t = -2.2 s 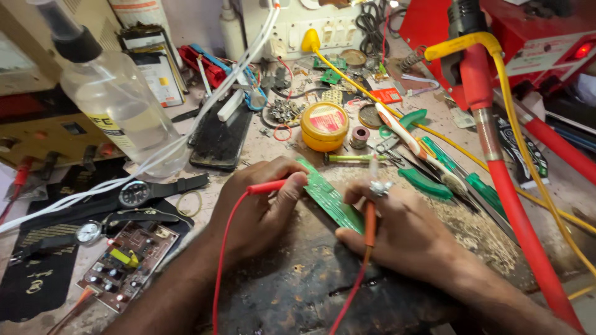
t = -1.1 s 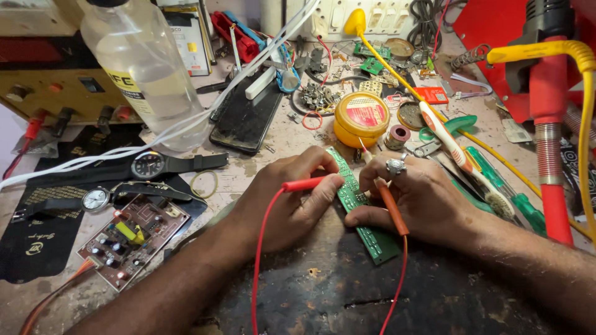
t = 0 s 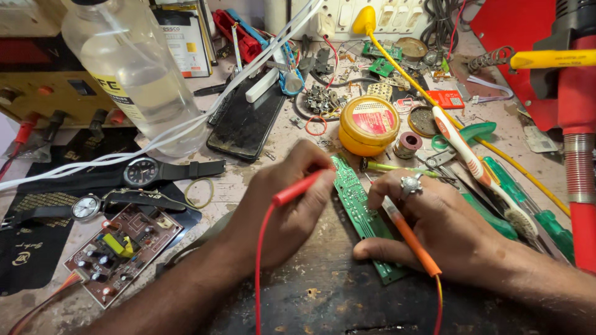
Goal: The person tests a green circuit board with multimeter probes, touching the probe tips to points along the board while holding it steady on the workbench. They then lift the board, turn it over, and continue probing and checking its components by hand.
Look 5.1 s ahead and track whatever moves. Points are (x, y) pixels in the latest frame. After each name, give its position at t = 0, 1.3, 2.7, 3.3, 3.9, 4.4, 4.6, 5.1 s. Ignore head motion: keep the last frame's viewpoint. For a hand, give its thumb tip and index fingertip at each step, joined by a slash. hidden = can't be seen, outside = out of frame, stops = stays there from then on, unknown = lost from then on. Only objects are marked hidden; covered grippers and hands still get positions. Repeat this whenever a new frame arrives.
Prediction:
green circuit board: (367, 219) (362, 197) (368, 213) (370, 212) (368, 209) (369, 207) (369, 204) (371, 191)
red test probe: (298, 189) (300, 179) (311, 210) (312, 212) (306, 203) (306, 200) (305, 198) (306, 189)
orange test probe with LED: (410, 235) (434, 234) (460, 208) (481, 226) (469, 230) (468, 207) (445, 246) (446, 209)
left hand: (329, 177)/(323, 169) (321, 181)/(311, 173) (346, 214)/(343, 196) (346, 218)/(341, 202) (342, 206)/(337, 190) (344, 207)/(337, 189) (350, 200)/(342, 183) (347, 188)/(338, 171)
right hand: (360, 256)/(378, 207) (383, 239)/(398, 194) (401, 216)/(398, 201) (421, 245)/(416, 239) (409, 242)/(411, 235) (397, 203)/(391, 195) (384, 271)/(387, 211) (396, 218)/(385, 186)

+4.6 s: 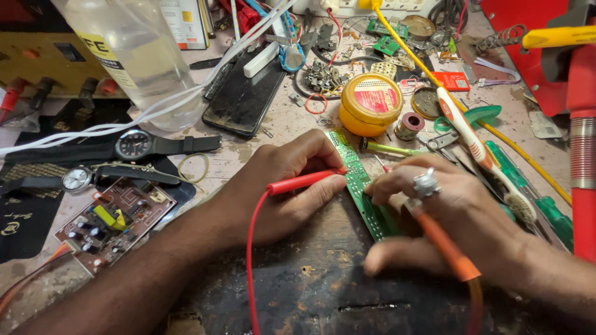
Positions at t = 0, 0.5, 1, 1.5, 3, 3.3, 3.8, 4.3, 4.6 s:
green circuit board: (365, 191) (369, 178) (359, 188) (360, 199) (353, 203) stops
red test probe: (301, 181) (303, 172) (302, 177) (296, 176) (281, 164) (287, 167) (280, 158) stops
orange test probe with LED: (440, 237) (444, 201) (424, 227) (479, 208) (434, 192) (426, 193) (420, 191) stops
left hand: (346, 186)/(339, 168) (344, 173)/(336, 156) (334, 186)/(321, 172) (332, 189)/(323, 177) (324, 167)/(315, 160) (324, 171)/(317, 162) (321, 167)/(318, 162) stops
right hand: (376, 259)/(384, 200) (393, 208)/(384, 175) (369, 244)/(376, 191) (413, 180)/(389, 178) (383, 192)/(386, 180) (379, 194)/(375, 179) (384, 194)/(372, 184) (384, 195)/(371, 186) (384, 193)/(372, 190)

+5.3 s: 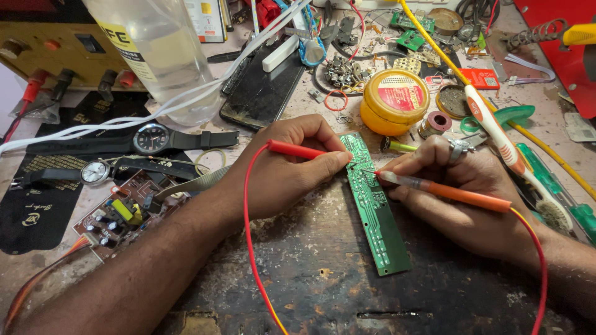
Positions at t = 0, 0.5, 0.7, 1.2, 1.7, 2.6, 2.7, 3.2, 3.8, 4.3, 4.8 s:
right hand: (408, 195)/(393, 182) (408, 194)/(393, 182) (407, 194)/(393, 180) (408, 194)/(394, 182) (410, 197)/(396, 182) (408, 195)/(395, 183) (408, 195)/(396, 182) (410, 194)/(396, 180) (413, 194)/(406, 178) stops

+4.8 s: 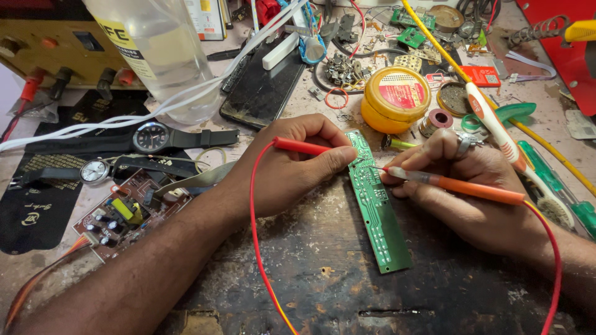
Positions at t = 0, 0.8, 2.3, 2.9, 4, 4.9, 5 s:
green circuit board: (377, 202) (373, 202) (366, 193) (366, 195) (389, 184) (402, 208) (398, 204)
red test probe: (304, 147) (297, 147) (297, 144) (295, 168) (329, 197) (326, 199) (332, 210)
orange test probe with LED: (456, 185) (458, 182) (427, 175) (398, 204) (466, 190) (510, 181) (487, 184)
left hand: (351, 157)/(343, 156) (346, 154)/(337, 157) (344, 151)/(332, 148) (338, 169)/(334, 157) (362, 207)/(361, 173) (365, 197)/(369, 172) (364, 205)/(371, 182)
right hand: (414, 190)/(407, 175) (412, 183)/(396, 172) (386, 158)/(379, 150) (353, 222)/(372, 175) (413, 208)/(409, 166) (434, 187)/(426, 173) (423, 195)/(414, 188)

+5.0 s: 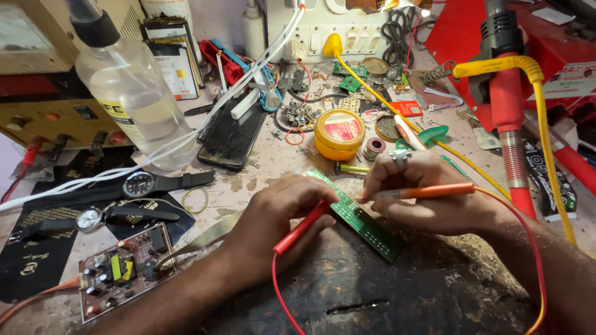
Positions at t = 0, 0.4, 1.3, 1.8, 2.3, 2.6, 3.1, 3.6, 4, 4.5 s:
green circuit board: (354, 216) (336, 202) (336, 207) stops
red test probe: (302, 228) (297, 232) (287, 212) (285, 202) (285, 201) (284, 201) stops
orange test probe with LED: (424, 192) (417, 222) (399, 219) (401, 225) (400, 224) (401, 224) (399, 219) (396, 222) (402, 221) (402, 220)
left hand: (327, 220)/(330, 201) (322, 229)/(322, 206) (322, 222)/(313, 204) stops
right hand: (378, 207)/(370, 202) (380, 230)/(370, 219) (358, 220)/(354, 206) (358, 224)/(353, 208) (355, 225)/(349, 209) (356, 227)/(351, 211) (356, 221)/(353, 204) (356, 221)/(353, 207) (359, 220)/(363, 210) (362, 221)/(363, 209)

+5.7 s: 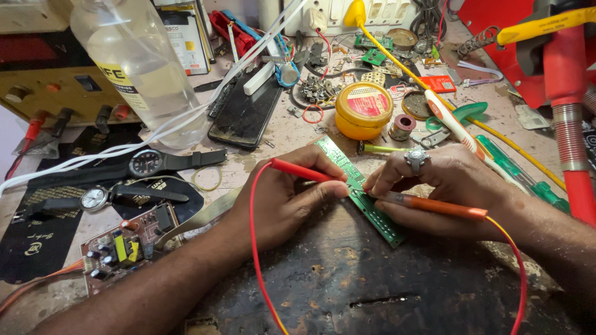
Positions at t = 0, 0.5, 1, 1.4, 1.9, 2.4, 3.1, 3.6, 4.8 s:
green circuit board: (360, 192) (360, 192) (358, 192) (362, 192) (359, 193) (362, 193) (364, 191) (364, 176) (364, 184)
orange test probe with LED: (434, 205) (440, 197) (423, 212) (446, 192) (442, 200) (446, 198) (468, 183) (433, 198) (453, 191)
left hand: (345, 192)/(339, 183) (342, 197)/(339, 183) (339, 200)/(338, 185) (341, 199)/(334, 187) (346, 202)/(338, 189) (343, 196)/(334, 187) (338, 183)/(328, 178) (345, 184)/(336, 167) (346, 188)/(335, 176)
right hand: (385, 206)/(383, 193) (382, 201)/(386, 188) (383, 215)/(382, 188) (395, 201)/(398, 197) (396, 209)/(398, 201) (395, 205)/(407, 201) (396, 178)/(401, 176) (381, 215)/(386, 182) (394, 179)/(375, 169)

